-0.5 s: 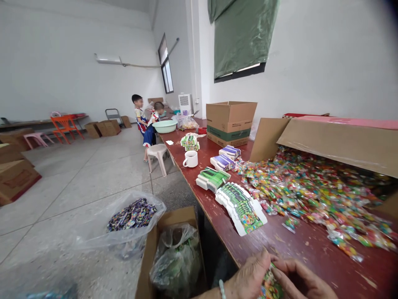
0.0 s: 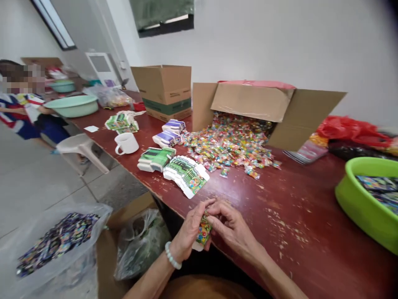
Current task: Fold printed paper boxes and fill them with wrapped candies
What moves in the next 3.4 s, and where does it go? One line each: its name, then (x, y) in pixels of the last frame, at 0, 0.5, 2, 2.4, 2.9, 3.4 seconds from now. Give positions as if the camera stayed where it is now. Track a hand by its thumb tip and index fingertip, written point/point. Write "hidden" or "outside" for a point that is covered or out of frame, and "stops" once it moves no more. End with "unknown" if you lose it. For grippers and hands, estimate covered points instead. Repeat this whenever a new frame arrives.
green printed paper box: (203, 231) (207, 247) (206, 230) (204, 231) (205, 234) (202, 234)
wrapped candy: (225, 173) (224, 172) (215, 213) hidden hidden hidden
left hand: (204, 203)/(216, 201) (213, 233)/(211, 224) (209, 214)/(217, 216) (206, 209)/(216, 214) (201, 200)/(218, 204) (202, 203)/(216, 208)
right hand: (208, 218)/(207, 221) (224, 174)/(221, 171) (217, 207)/(212, 209) (212, 214)/(208, 201) (210, 214)/(206, 216) (207, 213)/(204, 219)

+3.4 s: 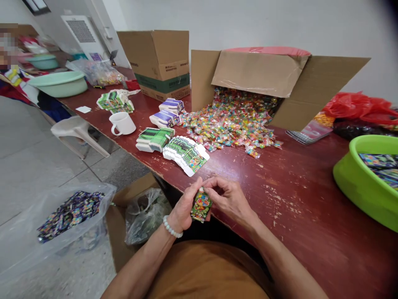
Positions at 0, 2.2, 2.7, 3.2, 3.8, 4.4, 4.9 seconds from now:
clear plastic bag of green boxes: (147, 216) (150, 214) (151, 216) (152, 218) (151, 221) (150, 223) (150, 225)
left hand: (201, 179)/(215, 183) (147, 229)/(144, 226) (154, 242)/(154, 236) (165, 229)/(165, 225) (162, 259)/(161, 255) unknown

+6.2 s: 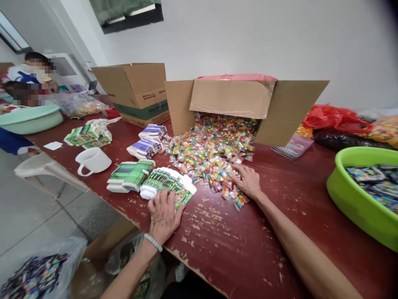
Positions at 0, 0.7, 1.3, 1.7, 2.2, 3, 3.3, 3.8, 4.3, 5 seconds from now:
green printed paper box: (182, 198) (185, 222) (187, 291) (183, 279) (192, 260) (191, 298) (188, 292) (190, 295) (190, 262) (197, 272)
wrapped candy: (240, 202) (240, 202) (240, 202) (240, 202) (240, 202) (240, 202) (240, 202) (240, 202) (242, 206) (216, 217)
left hand: (181, 204)/(176, 194) (184, 219)/(174, 221) outside outside/(206, 278) (199, 275)/(179, 222) (193, 267)/(183, 237) (184, 246)/(205, 240) (184, 247)/(209, 246) (196, 254)/(192, 233) (198, 283)/(191, 246)
right hand: (231, 175)/(233, 167) (200, 211)/(198, 203) (186, 294)/(184, 250) (183, 292)/(183, 243) (197, 250)/(205, 222) (197, 255)/(201, 254) (196, 263)/(198, 268) (195, 271)/(196, 274) (241, 213)/(243, 207) (215, 239)/(220, 235)

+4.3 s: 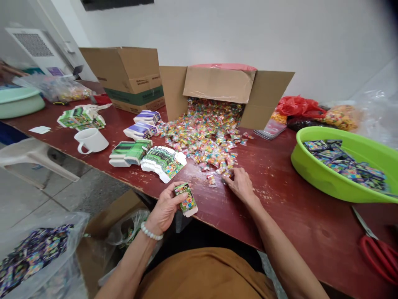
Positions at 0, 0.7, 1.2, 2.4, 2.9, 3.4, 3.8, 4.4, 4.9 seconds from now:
green printed paper box: (186, 199) (192, 202) (193, 206) (185, 210) (184, 212) hidden hidden hidden hidden
green printed paper box: (172, 169) (172, 169) (172, 169) (172, 169) (172, 169) (172, 169) (172, 169) (172, 168) (187, 211)
wrapped candy: (226, 177) (204, 182) hidden hidden hidden hidden hidden hidden hidden
left hand: (190, 192)/(186, 184) (193, 206)/(187, 192) (203, 212)/(200, 193) (183, 184)/(198, 184) (181, 192)/(189, 195) (134, 197)/(136, 192) (174, 174)/(169, 167) (172, 172)/(167, 171) (192, 216)/(202, 220)
right hand: (225, 175)/(226, 171) (204, 181)/(208, 181) (197, 187)/(199, 193) (190, 194)/(190, 199) (183, 225)/(179, 199) (192, 204)/(192, 189) (194, 202)/(190, 194) (193, 194)/(193, 185) (192, 192)/(186, 189)

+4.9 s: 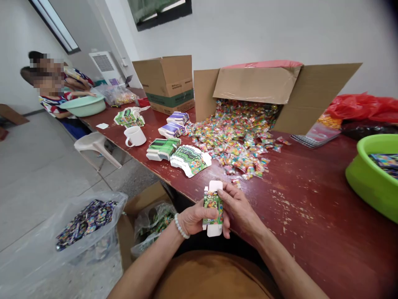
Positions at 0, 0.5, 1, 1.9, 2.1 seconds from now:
green printed paper box: (213, 209) (210, 202) (217, 199) (210, 210) (211, 210)
left hand: (219, 214)/(228, 222) (225, 208)/(224, 212) (219, 195)/(208, 177) (211, 186)/(222, 189) (209, 184)/(224, 188)
right hand: (218, 191)/(212, 188) (213, 197)/(210, 189) (221, 188)/(227, 179) (218, 195)/(215, 198) (216, 193)/(217, 194)

